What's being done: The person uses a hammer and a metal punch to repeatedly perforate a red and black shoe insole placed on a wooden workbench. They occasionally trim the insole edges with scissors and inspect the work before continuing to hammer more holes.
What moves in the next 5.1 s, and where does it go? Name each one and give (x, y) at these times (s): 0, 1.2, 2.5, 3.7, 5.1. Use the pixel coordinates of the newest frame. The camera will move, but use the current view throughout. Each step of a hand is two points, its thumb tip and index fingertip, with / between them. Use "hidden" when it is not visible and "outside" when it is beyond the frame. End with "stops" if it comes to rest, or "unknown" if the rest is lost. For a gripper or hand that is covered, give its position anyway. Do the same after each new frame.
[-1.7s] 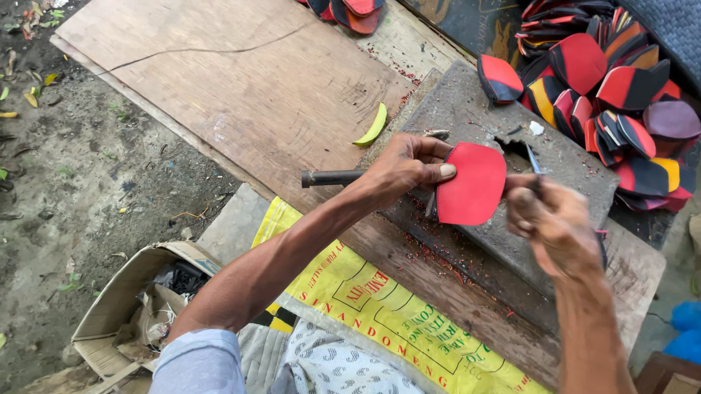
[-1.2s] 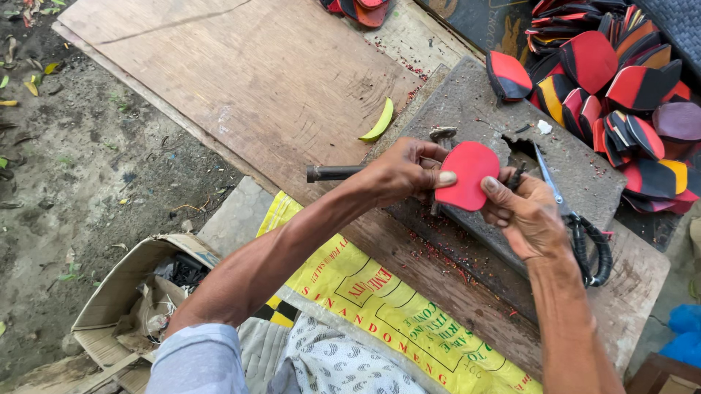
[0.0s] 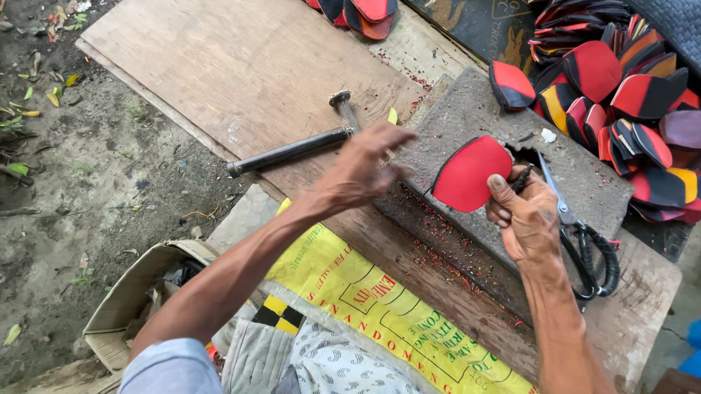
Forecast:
red and black insole piece: (471, 175) (473, 190) (460, 177) (441, 163) (426, 184)
metal claw hammer: (307, 144) (307, 144) (307, 144) (307, 144) (419, 109)
thin metal punch: (519, 181) (506, 199) (613, 159) (455, 172) (445, 159)
left hand: (404, 169)/(408, 135) (440, 161)/(446, 148) (440, 163)/(444, 154) (425, 166)/(436, 150) (428, 126)/(413, 122)
right hand: (498, 181)/(505, 180) (472, 205)/(476, 185) (616, 144)/(599, 155) (447, 167)/(448, 167) (431, 161)/(434, 167)

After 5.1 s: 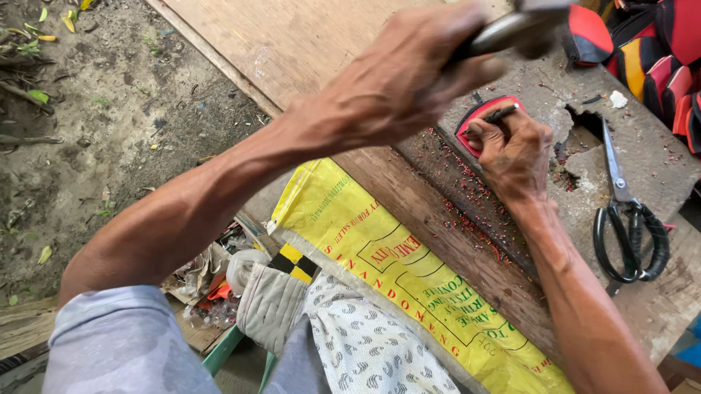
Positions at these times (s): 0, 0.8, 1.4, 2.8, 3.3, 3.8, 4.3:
metal claw hammer: (482, 39) (508, 61) (508, 47) (540, 77) (495, 87) (588, 12) (444, 117)
thin metal punch: (493, 116) (493, 124) (494, 123) (503, 127) (507, 131) (536, 127) (568, 123)
left hand: (486, 68)/(466, 63) (508, 83)/(476, 75) (521, 76)/(486, 69) (505, 100)/(491, 107) (478, 104)/(467, 90) (582, 77)/(617, 38) (451, 123)/(423, 126)
right hand: (475, 118)/(478, 125) (475, 123)/(481, 128) (481, 120)/(482, 128) (484, 127)/(483, 127) (493, 132)/(495, 132) (495, 133)/(489, 136) (548, 111)/(545, 120)

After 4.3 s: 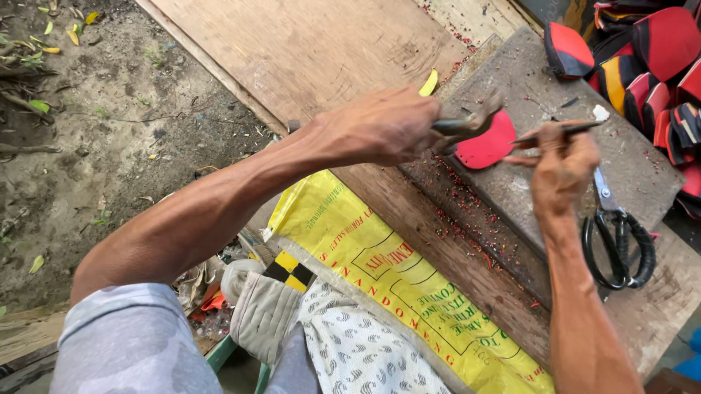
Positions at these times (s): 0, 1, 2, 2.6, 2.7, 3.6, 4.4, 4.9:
metal claw hammer: (438, 127) (440, 71) (466, 87) (524, 33) (557, 29) hidden (452, 101) (416, 83)
thin metal punch: (556, 132) (479, 132) (487, 127) (494, 128) (493, 129) (490, 136) (516, 142) (537, 157)
left hand: (445, 133)/(418, 135) (457, 93)/(427, 87) (457, 103)/(443, 101) (513, 105)/(488, 100) (499, 117)/(477, 115) (529, 84)/(512, 78) (444, 116)/(429, 116) (428, 100)/(417, 95)
right hand: (537, 121)/(535, 130) (468, 130)/(467, 136) (473, 127)/(478, 129) (475, 136)/(477, 144) (479, 136)/(486, 148) (482, 137)/(476, 141) (515, 125)/(515, 139) (522, 151)/(522, 157)

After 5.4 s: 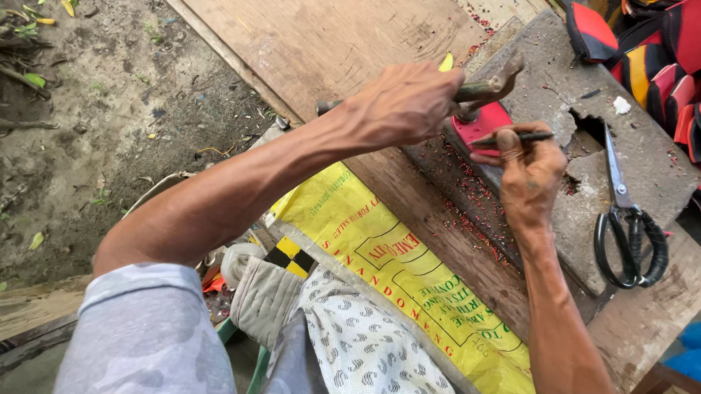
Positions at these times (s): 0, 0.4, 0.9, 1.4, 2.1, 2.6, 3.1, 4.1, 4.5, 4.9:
metal claw hammer: (451, 94) (452, 90) (464, 57) (484, 53) (521, 47) (517, 82) (521, 67) (502, 82) (559, 76) (631, 15)
thin metal punch: (512, 138) (511, 132) (506, 123) (502, 113) (504, 120) (506, 121) (511, 128) (515, 130) (517, 132) (539, 124)
left hand: (451, 90)/(436, 97) (447, 97)/(441, 103) (481, 73)/(460, 67) (537, 80)/(526, 70) (523, 67)/(504, 58) (502, 88)/(483, 87) (507, 79)/(497, 62) (507, 98)/(482, 86) (563, 98)/(528, 86) (583, 83)/(582, 52)
right hand: (501, 129)/(500, 130) (502, 125)/(502, 130) (497, 115)/(494, 122) (486, 109)/(486, 119) (493, 115)/(492, 125) (490, 117)/(489, 124) (500, 121)/(497, 131) (506, 128)/(504, 130) (508, 131)/(503, 136) (512, 135)/(507, 140)

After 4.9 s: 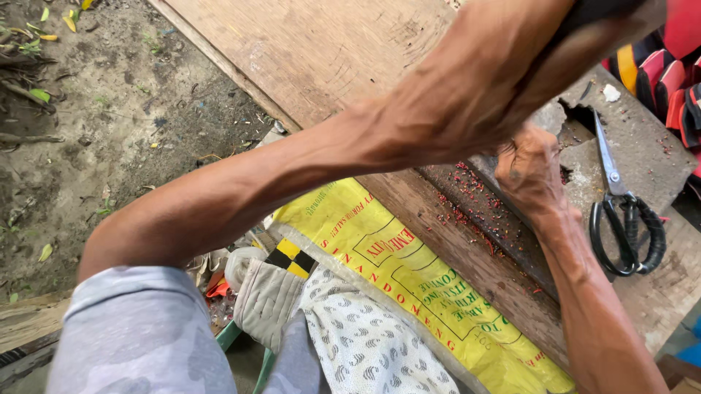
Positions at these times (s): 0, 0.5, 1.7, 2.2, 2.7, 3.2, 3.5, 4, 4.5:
red and black insole piece: (467, 126) (467, 126) (471, 149) (473, 148) (466, 151) (492, 111) (488, 112) (482, 112) (482, 112)
metal claw hammer: (597, 13) (351, 105) (337, 100) (337, 100) (337, 100) (337, 100) (337, 100) (330, 110) (384, 56)
thin metal punch: (526, 120) (551, 110) (528, 169) (530, 166) (533, 146) (499, 157) (541, 134) (496, 117) (491, 116)
left hand: (557, 80)/(556, 50) (371, 107)/(364, 100) (464, 158)/(469, 141) (421, 101)/(455, 133) (454, 136)/(461, 128) (444, 118)/(478, 116) (455, 131)/(467, 124) (406, 98)/(403, 74) (408, 60)/(392, 68)
right hand: (500, 133)/(496, 138) (535, 114)/(532, 113) (503, 165)/(509, 167) (508, 166)/(513, 167) (497, 157)/(501, 142) (494, 155)/(485, 131) (538, 121)/(519, 118) (486, 115)/(484, 117) (474, 111)/(473, 118)

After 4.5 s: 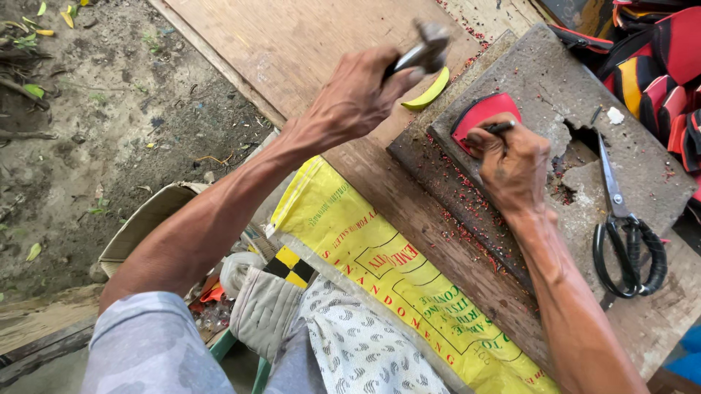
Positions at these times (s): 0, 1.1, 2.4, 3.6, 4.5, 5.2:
metal claw hammer: (392, 68) (426, 122) (424, 110) (515, 25) (472, 72) (538, 18)
thin metal punch: (493, 128) (549, 144) (494, 124) (481, 121) (490, 122) (487, 120)
left hand: (415, 72)/(399, 78) (453, 103)/(447, 93) (451, 98)/(455, 85) (524, 57)/(517, 52) (499, 90)/(461, 85) (517, 60)/(500, 55)
right hand: (477, 122)/(475, 129) (550, 127)/(534, 145) (489, 118)/(486, 123) (474, 121)/(475, 130) (486, 118)/(484, 126) (478, 119)/(480, 131)

